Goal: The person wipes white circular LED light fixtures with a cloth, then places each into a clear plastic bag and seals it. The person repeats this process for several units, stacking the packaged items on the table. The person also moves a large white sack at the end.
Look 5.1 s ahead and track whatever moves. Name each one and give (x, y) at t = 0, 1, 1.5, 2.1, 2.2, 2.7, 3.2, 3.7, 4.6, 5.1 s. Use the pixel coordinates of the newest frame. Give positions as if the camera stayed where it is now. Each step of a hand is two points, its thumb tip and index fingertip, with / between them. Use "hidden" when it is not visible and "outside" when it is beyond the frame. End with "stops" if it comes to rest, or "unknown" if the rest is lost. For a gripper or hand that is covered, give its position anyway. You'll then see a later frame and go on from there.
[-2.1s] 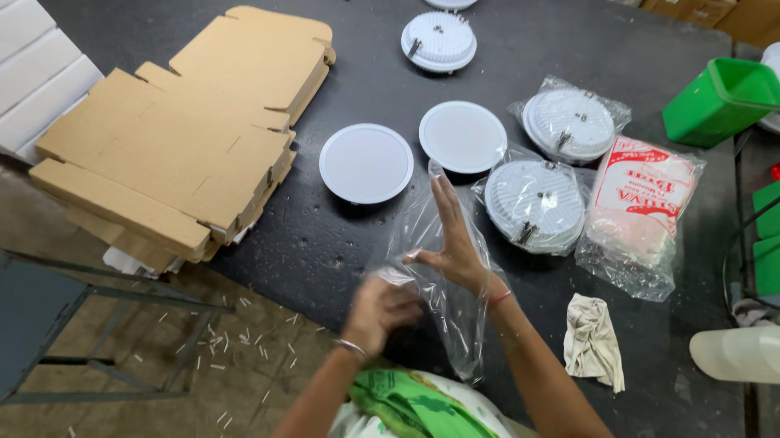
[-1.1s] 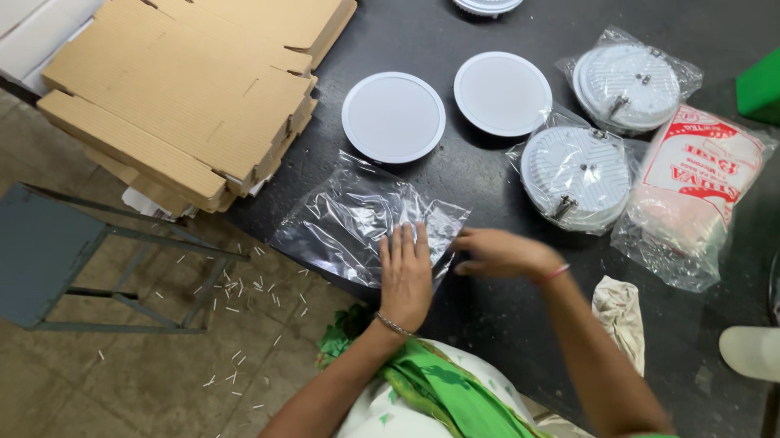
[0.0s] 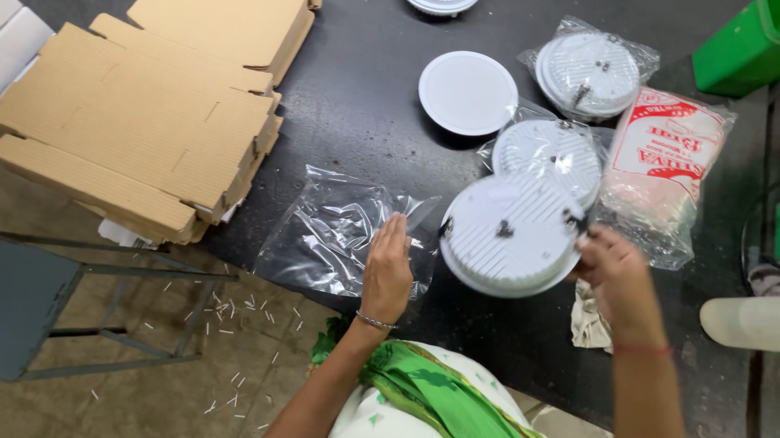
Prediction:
clear plastic bag: (341, 237) (422, 247) (424, 248) (463, 232) (444, 246) (471, 308) (485, 337) (504, 344) (485, 336) (488, 339)
white round LED fixture: (512, 234) (413, 242) (413, 237) (441, 222) (433, 261) (461, 323) (471, 344) (491, 349) (477, 344) (481, 341)
left hand: (408, 237)/(401, 214) (496, 314)/(508, 271) (391, 313)/(404, 245) (412, 238)/(404, 198) (411, 247)/(405, 207) (454, 274)/(461, 259) (471, 283)/(481, 268) (482, 315)/(489, 286) (483, 296)/(486, 262) (468, 296)/(489, 294)
right hand: (585, 243)/(574, 232) (481, 266)/(459, 262) (451, 267)/(445, 253) (608, 226)/(593, 212) (573, 231)/(560, 220) (488, 285)/(481, 277) (486, 312)/(470, 289) (480, 297)/(473, 287) (485, 297)/(479, 287) (495, 293)/(476, 278)

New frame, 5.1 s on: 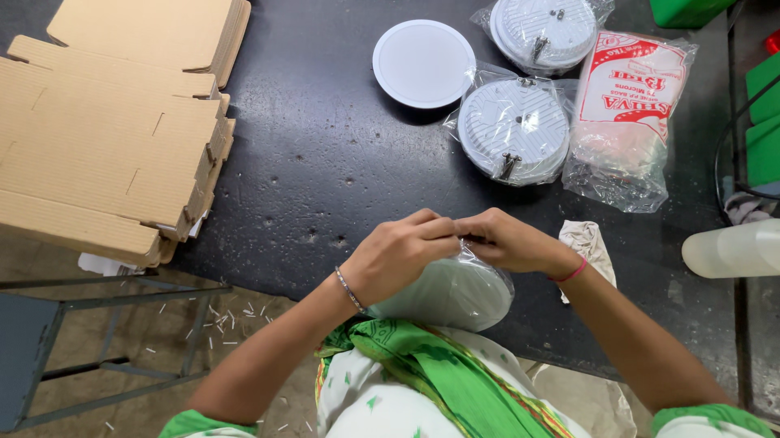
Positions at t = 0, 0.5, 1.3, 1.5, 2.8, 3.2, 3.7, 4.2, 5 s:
clear plastic bag: (451, 287) (473, 288) (462, 266) (458, 246) (436, 56) stops
white round LED fixture: (448, 292) (470, 290) (460, 267) (458, 246) (436, 53) stops
white round LED fixture: (423, 63) (423, 63) (422, 63) (423, 66) (378, 219) (393, 212) stops
clear plastic bag: hidden hidden hidden hidden hidden hidden hidden (541, 235) (476, 255)
left hand: (436, 256)/(454, 249) (444, 266)/(448, 248) (395, 92)/(378, 95) (398, 81)/(392, 95) (320, 235)/(319, 240) (307, 204)/(290, 187) (538, 301)/(545, 277) (539, 301)/(560, 244) (401, 222)/(395, 209)
right hand: (466, 249)/(447, 239) (466, 249)/(445, 238) (494, 233)/(484, 222) (518, 230)/(505, 222) (448, 204)/(440, 197) (518, 292)/(507, 288) (576, 167)/(619, 147) (533, 278)/(526, 267) (540, 194)/(538, 184)

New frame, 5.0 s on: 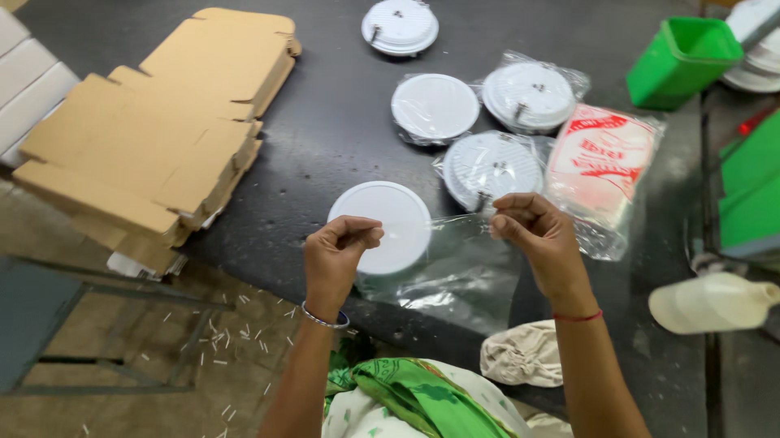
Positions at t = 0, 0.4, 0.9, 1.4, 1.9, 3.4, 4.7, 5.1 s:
white round LED fixture: (379, 226) (379, 226) (379, 226) (379, 226) (379, 226) (380, 225) (402, 252) (395, 249)
clear plastic bag: (441, 270) (387, 277) (350, 281) (380, 211) (365, 200) (312, 177) (333, 213) (359, 239)
left hand: (379, 233)/(376, 222) (320, 218)/(326, 220) (262, 190)/(264, 223) (411, 268)/(418, 278) (296, 209)/(283, 183) (305, 175)/(319, 161) (403, 257)/(426, 222) (425, 281)/(448, 237)
right hand: (500, 222)/(501, 215) (444, 196)/(438, 215) (429, 188)/(419, 216) (407, 228)/(360, 191) (332, 214)/(351, 117) (410, 265)/(392, 244) (461, 248)/(446, 248) (453, 252)/(442, 251)

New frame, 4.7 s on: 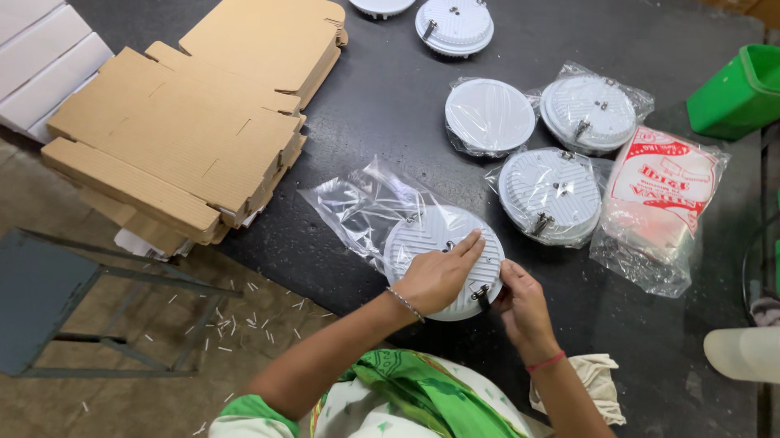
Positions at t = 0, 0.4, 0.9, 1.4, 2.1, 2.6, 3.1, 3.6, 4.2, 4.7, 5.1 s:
white round LED fixture: (444, 262) (435, 257) (419, 253) (411, 232) (451, 314) (453, 319) (470, 327) (475, 335) (471, 331) (474, 324) (459, 241)
clear plastic bag: (378, 217) (404, 246) (419, 263) (418, 245) (462, 293) (472, 300) (476, 319) (477, 327) (475, 327) (477, 321) (461, 241)
left hand: (448, 269)/(475, 234) (472, 296)/(499, 253) (410, 342)/(431, 263) (419, 254)/(418, 228) (445, 260)/(441, 258) (465, 262)/(464, 249) (464, 292)/(474, 277) (492, 314)/(477, 304) (444, 306)/(464, 295) (455, 298)/(465, 287) (343, 241)/(335, 214)
right hand: (505, 262)/(489, 261) (497, 266)/(482, 263) (471, 252)/(458, 248) (476, 262)/(461, 248) (479, 279)/(461, 265) (483, 308)/(466, 289) (487, 303)/(468, 283) (478, 305)/(461, 278) (467, 295)/(464, 289) (471, 299)/(451, 281) (504, 246)/(480, 217)

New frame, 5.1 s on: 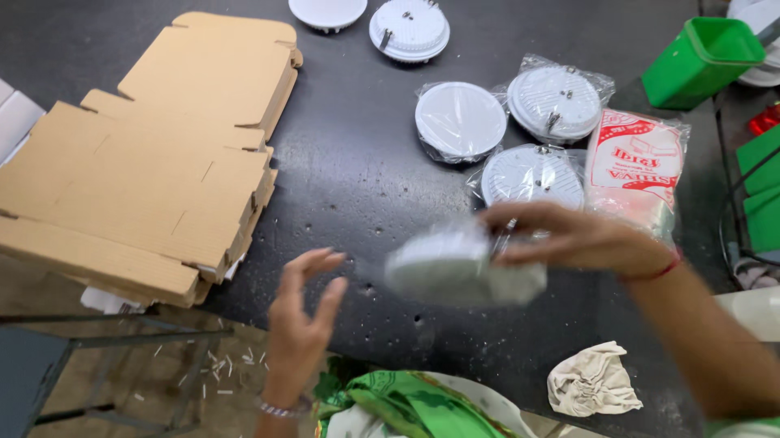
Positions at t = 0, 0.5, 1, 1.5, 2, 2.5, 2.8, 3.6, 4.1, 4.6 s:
white round LED fixture: (461, 268) (468, 111) (464, 122) stops
clear plastic bag: (463, 268) (466, 108) (463, 122) stops
white round LED fixture: (409, 28) (409, 28) (409, 28) (409, 28) (383, 66) (374, 233) (413, 258) (475, 294) (483, 294) (489, 302)
white round LED fixture: hidden hidden hidden (408, 63) (372, 99) (356, 271) (346, 257) (366, 242) (374, 245) (374, 245)
off-white wiping cloth: (591, 381) (591, 381) (591, 381) (591, 381) (591, 381) (591, 381) (591, 381) (590, 377) (571, 324) (503, 251)
left hand: (338, 281)/(325, 254) (275, 303)/(265, 280) (333, 243)/(334, 226) (401, 62)/(388, 67) (364, 97)/(355, 99) (339, 277)/(332, 275) (320, 292)/(316, 294) (322, 285)/(314, 278) (438, 314)/(427, 286) (448, 325)/(438, 285)
right hand: (505, 263)/(474, 234) (469, 147)/(460, 120) (422, 242)/(427, 235) (430, 295)/(431, 280) (425, 279)/(424, 265) (424, 253)/(435, 239) (443, 271)/(452, 258) (542, 378)/(581, 357) (578, 336)/(572, 313) (485, 292)/(484, 259)

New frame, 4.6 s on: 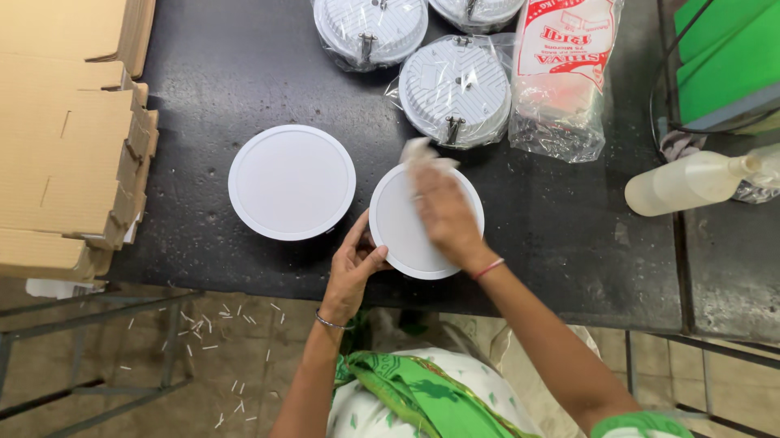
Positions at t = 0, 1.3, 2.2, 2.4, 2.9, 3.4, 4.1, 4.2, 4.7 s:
white round LED fixture: (291, 181) (291, 181) (304, 182) (299, 183) (313, 182) (309, 184) (312, 181) (312, 179) (311, 152)
off-white wiping cloth: (427, 164) (452, 170) (363, 177) (361, 142) (298, 226) (353, 139) (306, 124) (260, 165) (416, 226)
left hand: (386, 250)/(374, 212) (383, 242)/(367, 208) (282, 217)/(258, 194) (289, 218)/(274, 186) (282, 209)/(281, 187) (275, 206)/(275, 187) (263, 197)/(266, 179) (253, 193)/(264, 180) (270, 177)/(264, 161)
right hand: (419, 211)/(415, 177) (427, 207)/(436, 168) (364, 208)/(359, 172) (352, 181)/(352, 146) (323, 256)/(293, 237) (355, 179)/(339, 141) (322, 172)/(296, 138) (292, 209)/(263, 176) (437, 265)/(413, 241)

